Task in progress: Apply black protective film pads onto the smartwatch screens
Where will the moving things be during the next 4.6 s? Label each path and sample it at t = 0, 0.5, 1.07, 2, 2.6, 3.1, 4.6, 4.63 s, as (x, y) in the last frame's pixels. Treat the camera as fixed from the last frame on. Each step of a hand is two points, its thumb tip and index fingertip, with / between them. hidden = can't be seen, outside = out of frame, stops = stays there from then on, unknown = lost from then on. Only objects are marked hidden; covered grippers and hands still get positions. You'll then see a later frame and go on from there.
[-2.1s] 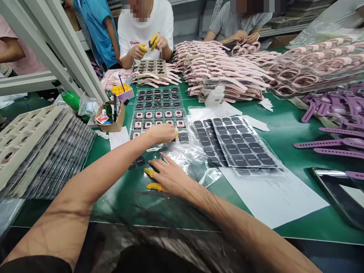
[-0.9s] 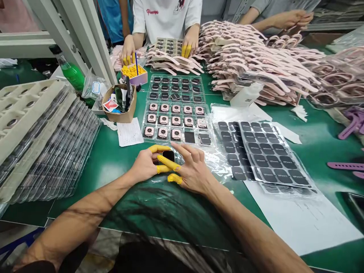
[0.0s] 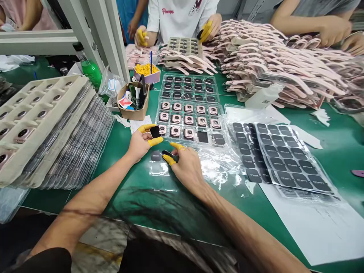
pink smartwatch body: (155, 132) (156, 133) (162, 142) (170, 156) (168, 153) (188, 138) (204, 136) (204, 136)
pink smartwatch body: (189, 133) (189, 133) (189, 133) (189, 133) (189, 133) (189, 133) (173, 151) (174, 151)
black film pad: (169, 155) (164, 157) (181, 154) (170, 156) (168, 153) (188, 138) (204, 136) (204, 136)
clear plastic backing sheet: (165, 168) (165, 168) (165, 168) (165, 168) (165, 168) (183, 173) (176, 174) (176, 174)
left hand: (164, 141)/(155, 127) (163, 142)/(156, 128) (169, 153)/(164, 136) (174, 165)/(173, 150) (174, 164)/(171, 148) (195, 150)/(190, 133) (188, 153)/(175, 150) (188, 154)/(175, 151)
right hand: (166, 155)/(168, 150) (172, 158)/(166, 159) (181, 152)/(183, 152) (170, 152)/(176, 152) (181, 151)/(184, 139) (188, 166)/(190, 171) (188, 156)/(183, 150) (188, 156)/(184, 151)

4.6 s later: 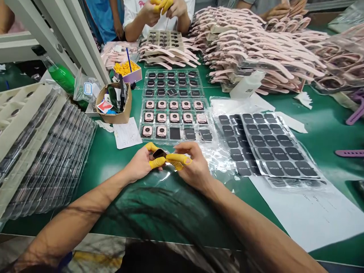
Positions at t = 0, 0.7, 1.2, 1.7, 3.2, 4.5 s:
pink smartwatch body: (159, 155) (161, 155) (162, 155) (159, 153) (146, 137) (156, 152)
black film pad: (144, 170) (144, 170) (144, 170) (144, 170) (144, 170) (160, 162)
left hand: (170, 159)/(160, 155) (168, 169)/(165, 149) (168, 169)/(163, 148) (168, 168)/(160, 148) (155, 147)/(145, 132) (168, 167)/(160, 149)
right hand: (173, 159)/(167, 156) (169, 168)/(164, 154) (164, 169)/(161, 155) (170, 164)/(163, 150) (164, 159)/(161, 149) (163, 167)/(164, 155)

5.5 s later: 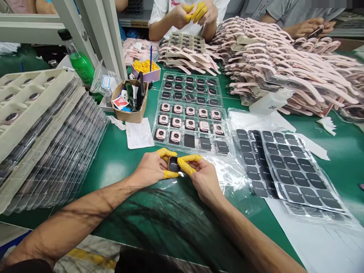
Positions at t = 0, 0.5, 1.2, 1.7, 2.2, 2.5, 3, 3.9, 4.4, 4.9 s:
pink smartwatch body: (173, 164) (173, 164) (171, 160) (191, 137) stops
pink smartwatch body: (175, 137) (175, 137) (175, 137) (175, 136) (175, 135) (179, 135) (190, 163) (187, 155) (187, 154) (164, 144)
black film pad: (174, 164) (174, 164) (172, 161) (192, 137) stops
clear plastic backing sheet: (173, 191) (173, 191) (173, 191) (167, 200) (198, 191) (219, 197) (222, 196) (226, 194) (226, 194) hidden
sheet of black film pads: (296, 168) (296, 168) (296, 168) (296, 168) (296, 168) (296, 168) (296, 168) (293, 166) (308, 163) (226, 177)
left hand: (180, 178)/(177, 159) (180, 178)/(177, 159) (182, 179)/(173, 155) (194, 148)/(192, 132) (172, 139)/(170, 138) (182, 137)/(178, 134) (202, 174)/(186, 154) (197, 169)/(182, 144) (197, 169)/(180, 144) (186, 165)/(155, 125)
right hand: (175, 164)/(180, 161) (175, 165)/(179, 161) (184, 168)/(182, 151) (162, 198)/(161, 181) (195, 194)/(180, 186) (209, 202)/(207, 182) (194, 169)/(186, 162) (308, 163)/(337, 165) (361, 173)/(356, 172) unknown

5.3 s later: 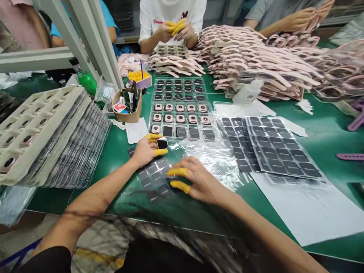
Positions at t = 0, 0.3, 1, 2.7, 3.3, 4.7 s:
pink smartwatch body: (162, 143) (164, 144) (167, 150) hidden (168, 130) (168, 130)
pink smartwatch body: (155, 130) (155, 130) (155, 130) (155, 130) (160, 129) (167, 150)
black film pad: hidden (168, 176) (168, 150) hidden (168, 130) (168, 130)
left hand: (170, 153)/(161, 138) (168, 154)/(163, 139) (170, 159)/(169, 146) (171, 154)/(170, 155) (164, 130)/(163, 130) (176, 166)/(174, 144)
right hand: (172, 176)/(166, 169) (171, 177)/(166, 169) (167, 148)/(173, 146) unknown

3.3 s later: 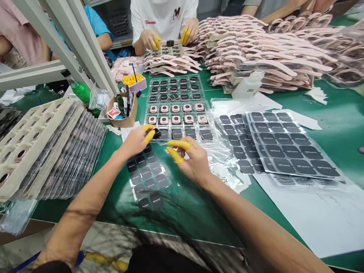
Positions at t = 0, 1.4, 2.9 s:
pink smartwatch body: (154, 133) (161, 156) (161, 155)
left hand: (157, 135)/(156, 134) (170, 172)/(169, 148) (168, 167)/(163, 150)
right hand: (170, 150)/(167, 145) (162, 162)/(165, 162) (163, 168)/(160, 154)

